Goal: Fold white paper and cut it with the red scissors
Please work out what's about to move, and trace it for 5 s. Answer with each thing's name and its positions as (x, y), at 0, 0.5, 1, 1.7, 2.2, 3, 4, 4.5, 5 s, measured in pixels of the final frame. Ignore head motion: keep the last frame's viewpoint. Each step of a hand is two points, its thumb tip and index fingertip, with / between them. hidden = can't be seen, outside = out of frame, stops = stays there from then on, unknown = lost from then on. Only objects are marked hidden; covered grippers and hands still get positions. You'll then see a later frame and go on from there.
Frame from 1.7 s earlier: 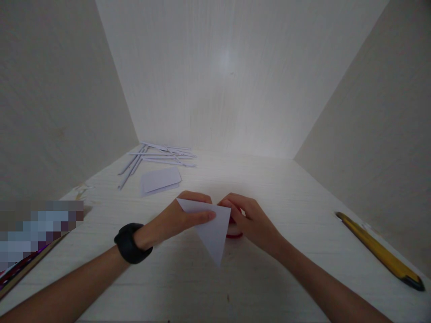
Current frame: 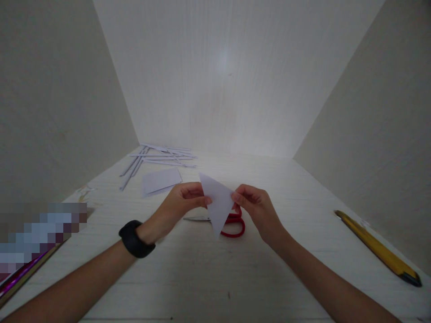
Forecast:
left hand: (215, 200)/(218, 192) (216, 201)/(219, 194) (211, 191)/(207, 201) (211, 192)/(209, 192) (212, 193)/(210, 191) (202, 183)/(205, 191) (217, 201)/(213, 204) (218, 206)/(218, 203) (219, 207)/(216, 207)

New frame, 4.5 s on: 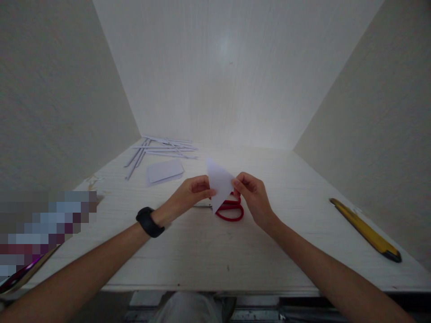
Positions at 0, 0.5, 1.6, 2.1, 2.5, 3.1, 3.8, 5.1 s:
folded white paper triangle: (219, 183) (219, 181) (224, 176) (224, 174) (225, 175) (226, 173) (214, 190) (219, 179)
left hand: (218, 192)/(218, 190) (219, 194)/(216, 194) (219, 198)/(214, 195) (219, 197)/(216, 196) (220, 200)/(216, 198) (220, 200)/(218, 196) (215, 184)/(210, 190) (220, 207)/(228, 194)
right hand: (231, 178)/(237, 191) (231, 178)/(238, 191) (236, 176)/(240, 188) (237, 175)/(241, 187) (238, 174)/(242, 187) (239, 173)/(243, 185) (231, 189)/(222, 184) (232, 180)/(234, 196)

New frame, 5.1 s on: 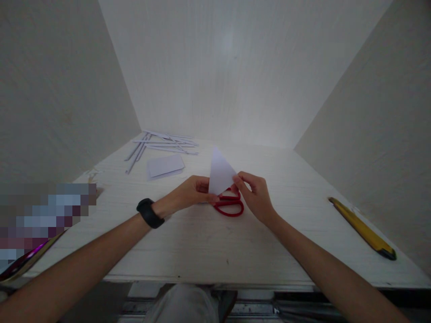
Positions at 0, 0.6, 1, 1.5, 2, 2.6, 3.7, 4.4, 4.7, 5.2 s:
folded white paper triangle: (220, 174) (212, 189) (211, 190) (211, 190) (215, 176) (214, 175) (224, 169) (222, 173) (213, 174) (192, 169)
left hand: (221, 202)/(229, 190) (207, 168)/(205, 171) (203, 166)/(200, 170) (203, 166)/(200, 171) (218, 194)/(223, 186) (221, 191)/(224, 183) (225, 196)/(222, 202) (225, 202)/(225, 204) (219, 192)/(218, 193) (213, 183)/(206, 189)
right hand: (233, 176)/(235, 192) (225, 190)/(231, 202) (224, 190)/(231, 202) (224, 189)/(231, 201) (229, 180)/(229, 193) (221, 191)/(224, 196) (229, 183)/(233, 191) (230, 186)/(235, 193) (226, 184)/(233, 196) (228, 204)/(227, 199)

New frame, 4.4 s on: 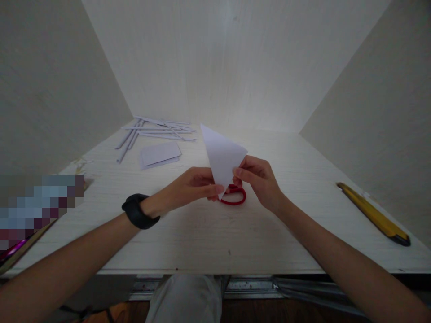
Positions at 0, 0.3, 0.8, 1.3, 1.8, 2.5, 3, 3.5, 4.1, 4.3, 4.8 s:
folded white paper triangle: (222, 157) (211, 160) (186, 154) (171, 149) (166, 147) (194, 160) (198, 159) (202, 158) (202, 155) (203, 147) (173, 126)
red-handled scissors: (228, 192) (228, 192) (222, 193) (241, 176) (255, 192) (217, 179) (220, 178) (222, 177) (224, 175) (221, 163) (208, 156)
left hand: (225, 190)/(225, 192) (219, 180)/(217, 180) (211, 169)/(203, 176) (185, 158)/(188, 154) (195, 167)/(184, 172) (212, 183)/(208, 183) (69, 199)/(40, 160) (61, 207)/(53, 180) (221, 185)/(217, 185) (217, 169)/(214, 170) (192, 144)/(188, 149)
right hand: (230, 172)/(236, 180) (226, 170)/(234, 184) (229, 192)/(228, 187) (238, 177)/(241, 171) (236, 183)/(241, 189) (205, 172)/(203, 168) unknown

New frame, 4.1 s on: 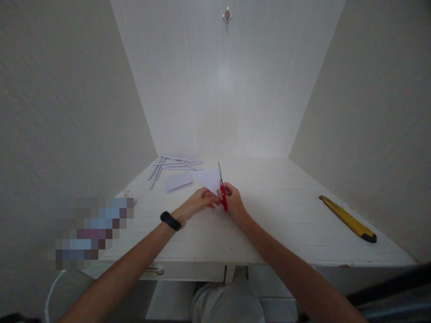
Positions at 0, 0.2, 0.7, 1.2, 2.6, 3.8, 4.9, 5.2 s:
folded white paper triangle: (209, 180) (210, 175) (192, 163) (186, 162) (182, 167) (203, 181) (209, 203) (199, 214)
red-handled scissors: (223, 191) (221, 185) (215, 183) (215, 181) (210, 184) (221, 179) (227, 199) (231, 210)
left hand: (222, 198)/(220, 200) (220, 189)/(218, 190) (203, 174)/(200, 177) (202, 171)/(195, 175) (202, 173)/(199, 175) (208, 176)/(204, 178) (208, 194)/(205, 196) (191, 207)/(180, 233)
right hand: (215, 190)/(219, 193) (216, 186)/(219, 187) (208, 182)/(213, 187) (211, 177)/(210, 188) (208, 182)/(208, 195) (210, 183)/(215, 184) unknown

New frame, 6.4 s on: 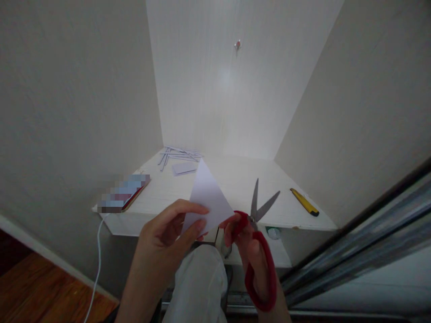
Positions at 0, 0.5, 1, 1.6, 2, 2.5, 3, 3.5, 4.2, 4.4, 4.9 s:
folded white paper triangle: (207, 201) (209, 214) (203, 238) (198, 242) (215, 228) (215, 195) (211, 188) (203, 194) (198, 197) (199, 197) (183, 193)
red-handled scissors: (254, 230) (258, 224) (253, 238) (248, 245) (265, 219) (276, 206) (268, 216) (254, 206) (250, 203) (249, 203) (253, 214)
left hand: (204, 219)/(206, 214) (207, 235)/(213, 230) (195, 225)/(201, 220) (189, 219)/(191, 215) (189, 230)/(188, 236) (204, 232)/(196, 225) (206, 227)/(201, 227) (219, 237)/(216, 231) (223, 243)/(221, 217) (222, 242)/(221, 226) (211, 227)/(211, 241)
right hand: (254, 239)/(227, 225) (227, 224)/(229, 231) (219, 242)/(226, 253) (221, 243)/(225, 252) (237, 215)/(237, 223) (246, 206)/(246, 197) (228, 219)/(234, 211) (219, 210)/(226, 204) (216, 209)/(222, 204) (217, 210)/(222, 204) (255, 224)/(227, 221)

